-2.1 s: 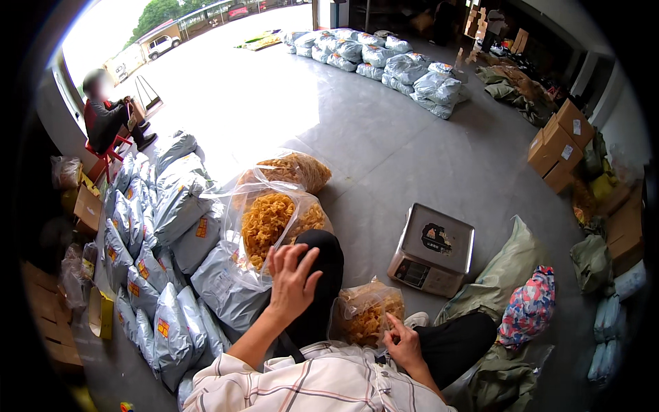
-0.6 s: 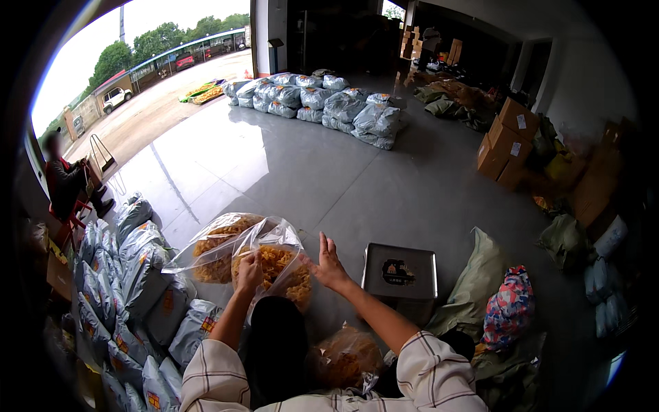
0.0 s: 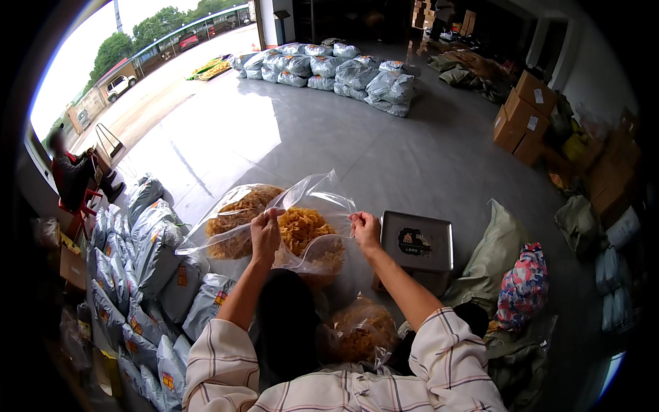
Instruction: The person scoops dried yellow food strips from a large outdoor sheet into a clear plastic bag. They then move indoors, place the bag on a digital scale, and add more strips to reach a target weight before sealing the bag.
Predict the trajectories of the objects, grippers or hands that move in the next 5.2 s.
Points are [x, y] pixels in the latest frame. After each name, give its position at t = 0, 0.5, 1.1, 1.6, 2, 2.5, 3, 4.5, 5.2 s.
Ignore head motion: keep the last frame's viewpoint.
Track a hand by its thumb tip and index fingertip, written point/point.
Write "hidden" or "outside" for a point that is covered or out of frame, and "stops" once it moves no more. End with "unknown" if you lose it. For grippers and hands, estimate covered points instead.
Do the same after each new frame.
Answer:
large clear bag of dried yellow strips: [309, 232] [382, 214] [428, 210] stops
left hand: [272, 208]/[283, 214] [317, 103]/[331, 108] [374, 167]/[378, 174] [383, 164]/[382, 170] [362, 237]/[343, 216] [348, 346]/[350, 310] [337, 336]/[334, 333] [341, 318]/[339, 290] [324, 318]/[328, 322]
right hand: [353, 214]/[350, 219] [475, 151]/[468, 155] [494, 186]/[490, 190] [490, 195]/[487, 195] [482, 250]/[492, 239] [413, 323]/[427, 305] [364, 355]/[384, 329] [353, 344]/[342, 317] [376, 336]/[370, 318]

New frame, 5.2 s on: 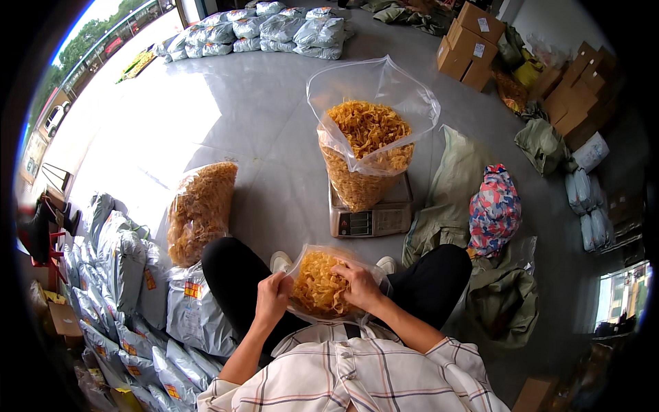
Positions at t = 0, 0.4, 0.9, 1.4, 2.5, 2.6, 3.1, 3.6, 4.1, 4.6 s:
small clear bag of dried yellow strips: [324, 285] [332, 280] [329, 287] [336, 279] [337, 280] [335, 281] [332, 278] [330, 282] [332, 285] [334, 280]
handful of dried yellow strips: [327, 280] [341, 271] [343, 266] [384, 208] hidden hidden hidden hidden hidden hidden
handful of dried yellow strips: hidden hidden hidden hidden hidden hidden hidden [335, 275] [345, 270] [401, 99]
left hand: [285, 281]/[290, 284] [294, 267]/[297, 274] [293, 265]/[296, 273] [295, 264]/[298, 271] [300, 265]/[297, 279] [298, 267]/[293, 282] [301, 271]/[292, 283] [297, 264]/[295, 281] stops
right hand: [345, 288]/[333, 270] [351, 276]/[353, 253] [348, 281]/[347, 256] [388, 215]/[394, 181] [335, 288]/[322, 273] [329, 296]/[311, 272] [322, 292]/[306, 281] [342, 278]/[342, 263] [347, 286]/[347, 258] [399, 108]/[403, 85]

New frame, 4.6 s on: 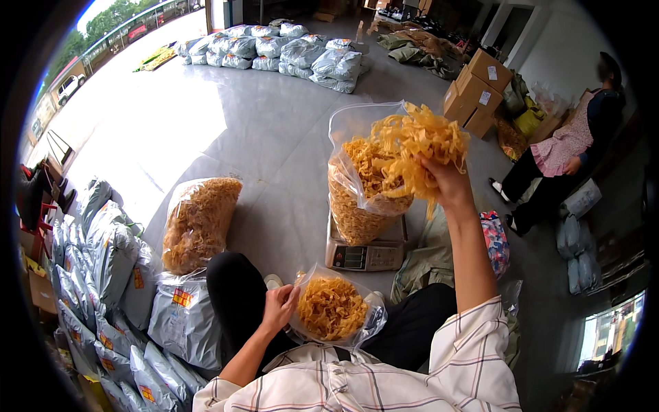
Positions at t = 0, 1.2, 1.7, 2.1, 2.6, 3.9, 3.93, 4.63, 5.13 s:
small clear bag of dried yellow strips: [334, 307] [324, 308] [329, 307] [328, 306] [330, 307] [320, 310] [321, 310] [342, 298] [333, 308]
handful of dried yellow strips: hidden hidden hidden hidden [330, 300] [353, 296] [355, 294] [325, 312] [402, 121]
right hand: [416, 158]/[422, 136] [323, 323]/[303, 290] [325, 312]/[310, 296] [325, 314]/[321, 301] [333, 306]/[339, 288] [350, 309]/[353, 276] [352, 307]/[354, 275] [323, 323]/[329, 303] [396, 128]/[402, 110]

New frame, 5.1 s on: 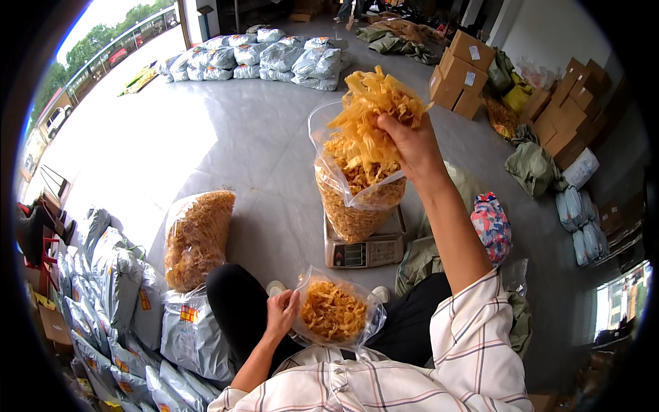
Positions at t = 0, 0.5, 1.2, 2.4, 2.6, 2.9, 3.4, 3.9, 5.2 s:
handful of dried yellow strips: hidden hidden hidden [330, 302] [332, 302] [338, 302] [364, 293] [381, 128] hidden
right hand: [370, 122]/[375, 102] [366, 156]/[363, 147] [330, 320]/[313, 308] [350, 307]/[337, 291] [350, 304]/[335, 290] [350, 304]/[340, 291] [378, 292]/[368, 271] [382, 117]/[386, 114] [352, 186]/[348, 173]

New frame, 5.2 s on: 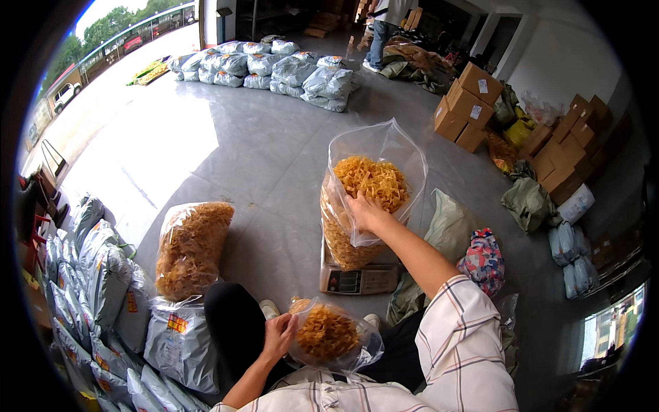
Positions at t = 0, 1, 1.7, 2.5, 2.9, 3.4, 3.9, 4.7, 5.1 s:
right hand: [355, 215]/[353, 201] [355, 195]/[351, 193] [374, 179]/[376, 168] [382, 172]/[384, 172] [377, 177]/[381, 178] [381, 180]/[376, 175] [324, 352]/[305, 322] [312, 338]/[303, 330] [330, 336]/[326, 323]

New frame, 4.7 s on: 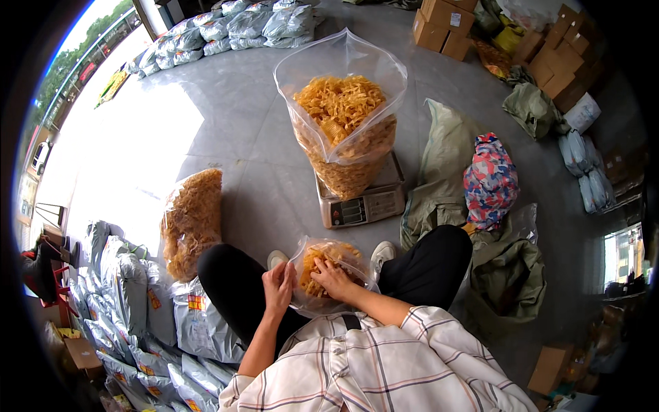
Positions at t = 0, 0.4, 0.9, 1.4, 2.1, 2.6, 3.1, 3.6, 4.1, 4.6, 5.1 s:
handful of dried yellow strips: hidden [325, 271] [337, 271] [358, 204] hidden hidden hidden hidden hidden hidden hidden
right hand: [324, 281]/[313, 274] [338, 275]/[330, 262] [346, 277]/[341, 261] [365, 222]/[360, 168] [345, 92]/[341, 82] [341, 291]/[323, 257] [343, 281]/[322, 261] [338, 276]/[327, 265] [341, 264]/[336, 250] [337, 276]/[330, 261] [339, 265]/[328, 238]

